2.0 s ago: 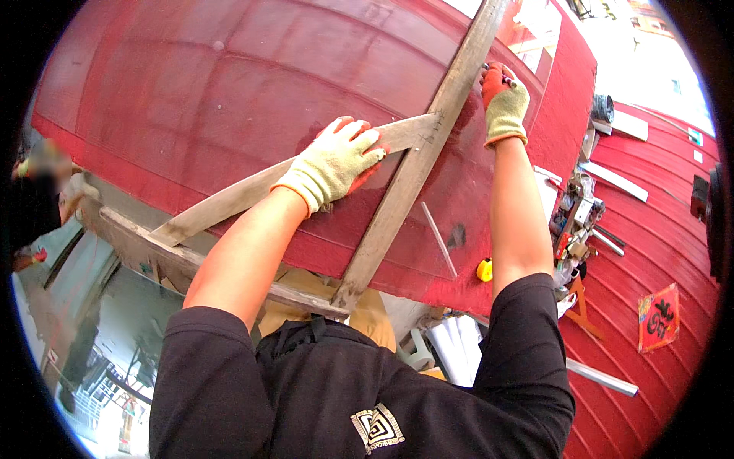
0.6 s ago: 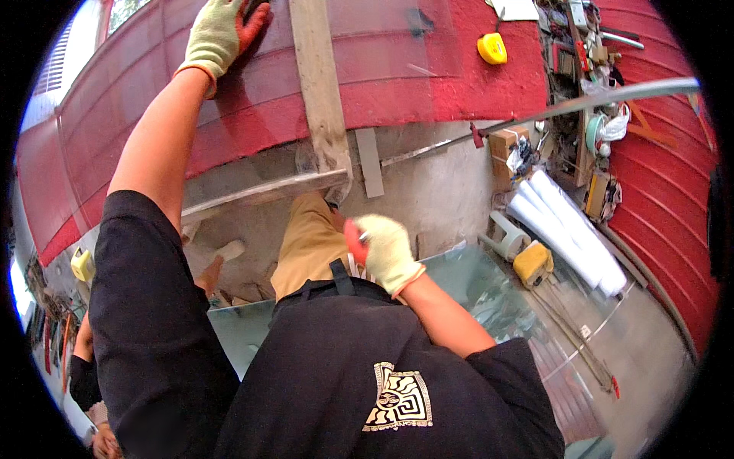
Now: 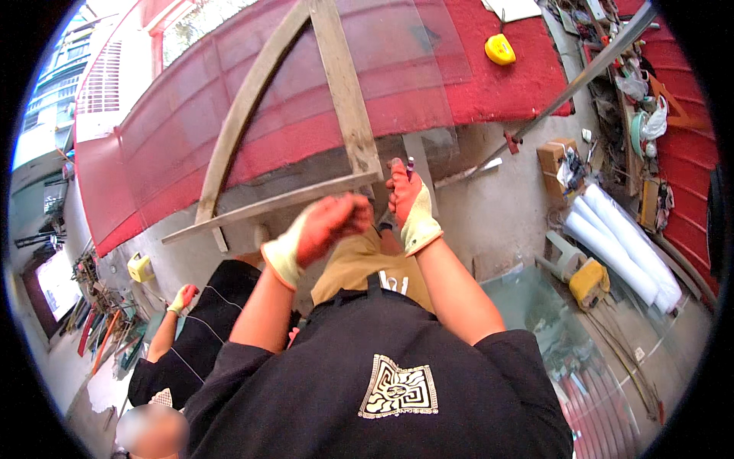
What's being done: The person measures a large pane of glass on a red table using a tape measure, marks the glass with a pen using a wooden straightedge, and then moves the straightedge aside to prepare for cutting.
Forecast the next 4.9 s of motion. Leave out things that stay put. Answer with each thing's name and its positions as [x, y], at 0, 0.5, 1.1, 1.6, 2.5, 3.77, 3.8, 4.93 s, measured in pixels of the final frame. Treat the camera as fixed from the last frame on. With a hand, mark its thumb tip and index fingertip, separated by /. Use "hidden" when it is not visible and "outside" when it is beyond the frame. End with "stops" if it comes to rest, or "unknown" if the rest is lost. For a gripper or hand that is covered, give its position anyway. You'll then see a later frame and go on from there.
wooden T-square straightedge: [339, 69] [330, 38] [327, 23] [345, 40] [668, 158] [672, 122] [672, 122] [658, 111]
pen-shaped glass cutter: [409, 170] [407, 163] [440, 174] [541, 284] [602, 362] [583, 103] [578, 96] [661, 133]
narrow glass offcut: [411, 86] [411, 86] [399, 29] [486, 90] [653, 306] [570, 53] [567, 50] [645, 92]
left hand: [346, 195]/[364, 201] [294, 193]/[304, 189] [272, 109]/[245, 94] [273, 102]/[244, 95] [533, 314]/[490, 321] [621, 242]/[623, 263] [619, 245]/[622, 263] [637, 227]/[622, 211]
right hand: [399, 163]/[392, 174] [398, 148]/[388, 159] [427, 149]/[409, 148] [529, 253]/[505, 246] [615, 353]/[611, 343] [578, 84]/[574, 90] [573, 78]/[569, 84] [665, 134]/[646, 119]

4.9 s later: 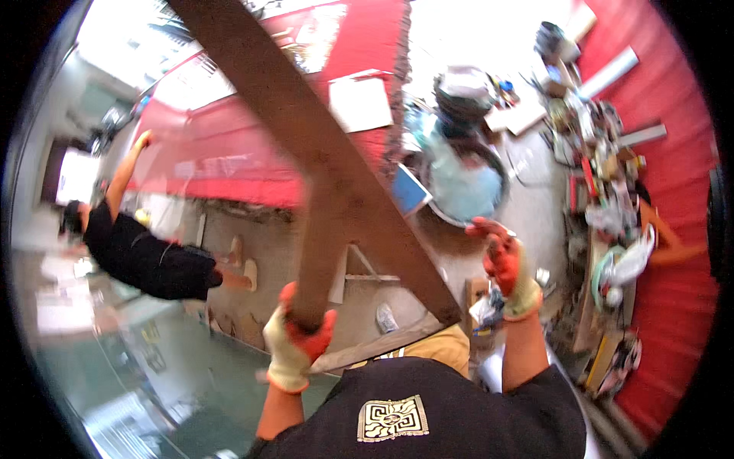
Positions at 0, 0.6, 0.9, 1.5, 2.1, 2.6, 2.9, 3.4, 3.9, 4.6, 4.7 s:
wooden T-square straightedge: [350, 184] [522, 208] [491, 229] [452, 247] [278, 289] [114, 338] [110, 323] [116, 274] [155, 208] [203, 199] [199, 200]
pen-shaped glass cutter: [500, 241] [502, 250] [503, 255] [505, 267] [374, 293] [225, 340] [220, 322] [283, 198] [296, 197] [293, 201] [291, 200]
left hand: [322, 313]/[299, 284] outside unknown
right hand: [492, 239]/[478, 224] [473, 297]/[480, 275] [488, 291]/[489, 283] [479, 262]/[475, 260] [358, 293]/[358, 290] [220, 340]/[218, 326] [218, 326]/[216, 313] [274, 194]/[282, 189] [293, 198]/[305, 191] [291, 204]/[301, 200] [292, 203]/[304, 197]

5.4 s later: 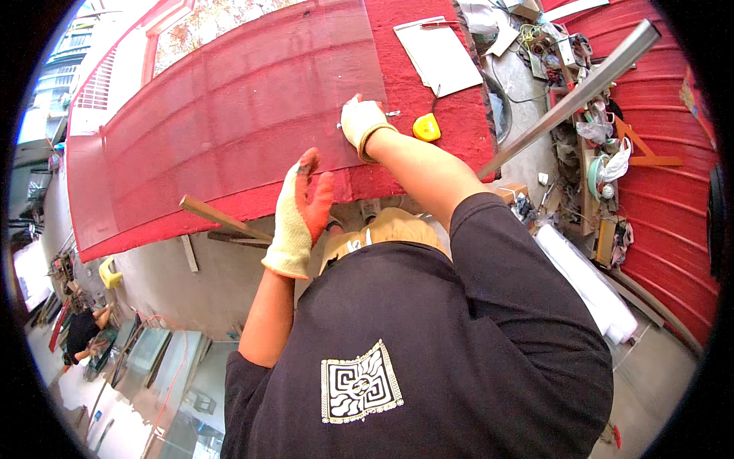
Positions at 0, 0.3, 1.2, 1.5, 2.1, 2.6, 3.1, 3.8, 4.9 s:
pen-shaped glass cutter: [367, 119] [380, 121] [365, 129] [353, 107] hidden hidden hidden hidden hidden
yellow tape measure: [427, 129] [427, 129] [427, 129] [427, 129] [425, 128] [423, 126] [425, 127] [420, 134] [414, 161]
left hand: [326, 177]/[313, 152] [387, 160]/[397, 134] [348, 192]/[350, 176] [269, 188]/[267, 172] [145, 196]/[136, 187] [161, 198]/[141, 192] [175, 186]/[153, 180] [210, 181]/[196, 168] [243, 181]/[227, 165]
right hand: [349, 120]/[352, 103] [349, 127]/[352, 118] [350, 124]/[353, 105] [362, 108]/[365, 103] [409, 140]/[444, 118] [412, 135]/[443, 118] [414, 134]/[446, 114] [409, 137]/[435, 119] [402, 168]/[426, 145]

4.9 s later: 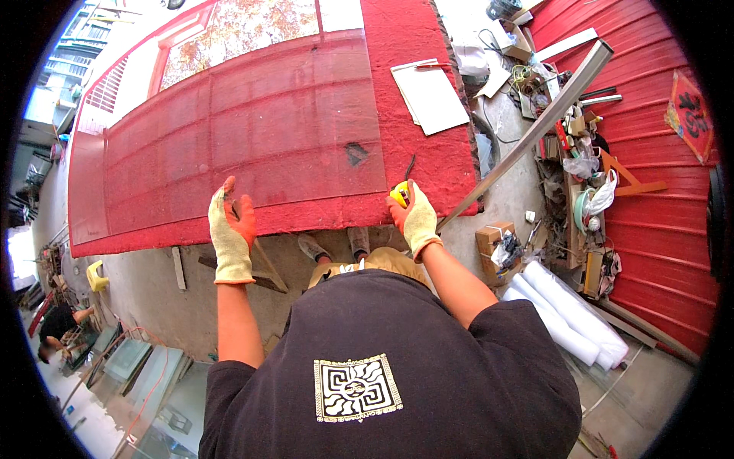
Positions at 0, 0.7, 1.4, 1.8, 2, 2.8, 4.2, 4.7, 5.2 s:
pen-shaped glass cutter: hidden hidden [353, 225] [349, 223] [344, 217] [368, 252] hidden hidden hidden
yellow tape measure: [401, 194] [380, 202] [351, 239] [347, 247] [352, 254] [371, 272] [320, 212] [307, 190] [282, 190]
left hand: [244, 199]/[231, 182] [314, 204]/[317, 189] [325, 225]/[336, 227] [322, 230]/[323, 231] [329, 229]/[327, 227] [93, 165]/[105, 150] [133, 178]/[144, 179] [154, 193]/[159, 191] [175, 195]/[182, 193]
right hand: [391, 200]/[414, 180] [384, 199]/[375, 190] [354, 255]/[335, 209] [343, 239]/[329, 224] [332, 229]/[328, 221] [365, 268]/[369, 273] [356, 189]/[365, 194] [322, 178]/[330, 182] [279, 183]/[287, 184]

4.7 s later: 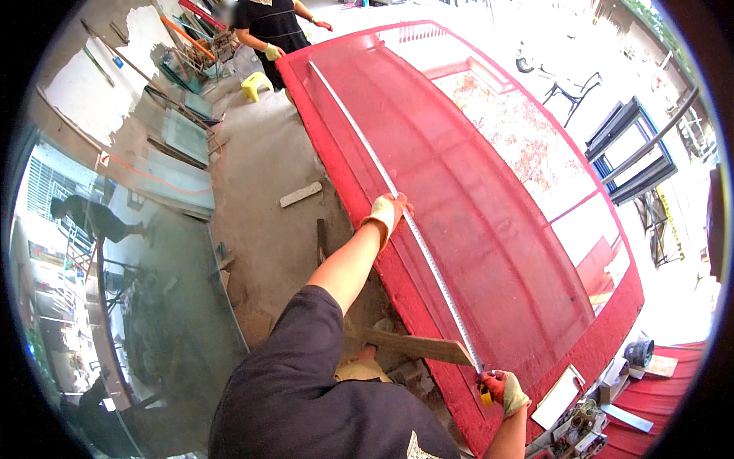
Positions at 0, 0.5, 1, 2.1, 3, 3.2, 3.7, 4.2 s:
pen-shaped glass cutter: hidden hidden [474, 333] [475, 330] [475, 328] [490, 329] [526, 317] [467, 341]
yellow tape measure: [486, 392] [473, 364] [468, 355] [465, 353] [465, 350] [482, 352] [525, 353] [458, 384]
left hand: [411, 194]/[413, 199] [414, 221]/[417, 225] [413, 238]/[414, 237] [416, 266]/[422, 256] [416, 270]/[421, 266] [422, 271]/[426, 269] [420, 271]/[424, 269] [413, 266]/[416, 263]
right hand: [483, 376]/[480, 381] [469, 344]/[468, 349] [468, 332]/[468, 335] [467, 330]/[470, 335] [466, 331]/[466, 336] [479, 330]/[477, 337] [513, 324]/[506, 331] [459, 352]/[456, 349]

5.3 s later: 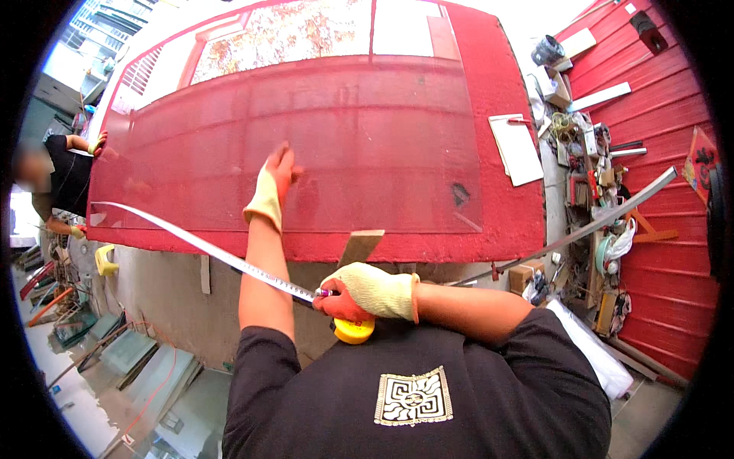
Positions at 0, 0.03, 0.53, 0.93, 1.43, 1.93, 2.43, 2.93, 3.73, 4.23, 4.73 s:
pen-shaped glass cutter: [326, 294] [323, 290] [345, 273] [377, 271] [411, 264] [444, 268] [464, 276] [473, 306] [482, 208] [476, 221] [477, 208]
yellow tape measure: [353, 328] [351, 327] [377, 317] [405, 307] [437, 290] [468, 300] [483, 307] [480, 337] [469, 236] [468, 251] [467, 233]
left hand: [290, 153]/[289, 147] [287, 139]/[286, 133] [283, 191]/[285, 186] [201, 234]/[209, 226] [231, 236]/[245, 221] [372, 268]/[381, 247] [364, 243]/[382, 240] [308, 219]/[317, 205] [593, 428]/[610, 420] [452, 292]/[454, 274] [445, 298]/[442, 281]
right hand: [320, 307]/[327, 302] [316, 305]/[323, 301] [333, 294]/[341, 301] [366, 287]/[366, 300] [398, 279]/[396, 290] [434, 286]/[431, 295] [458, 293]/[451, 299] [462, 318]/[453, 323] [472, 207]/[461, 217] [469, 220]/[458, 230] [468, 207]/[459, 215]

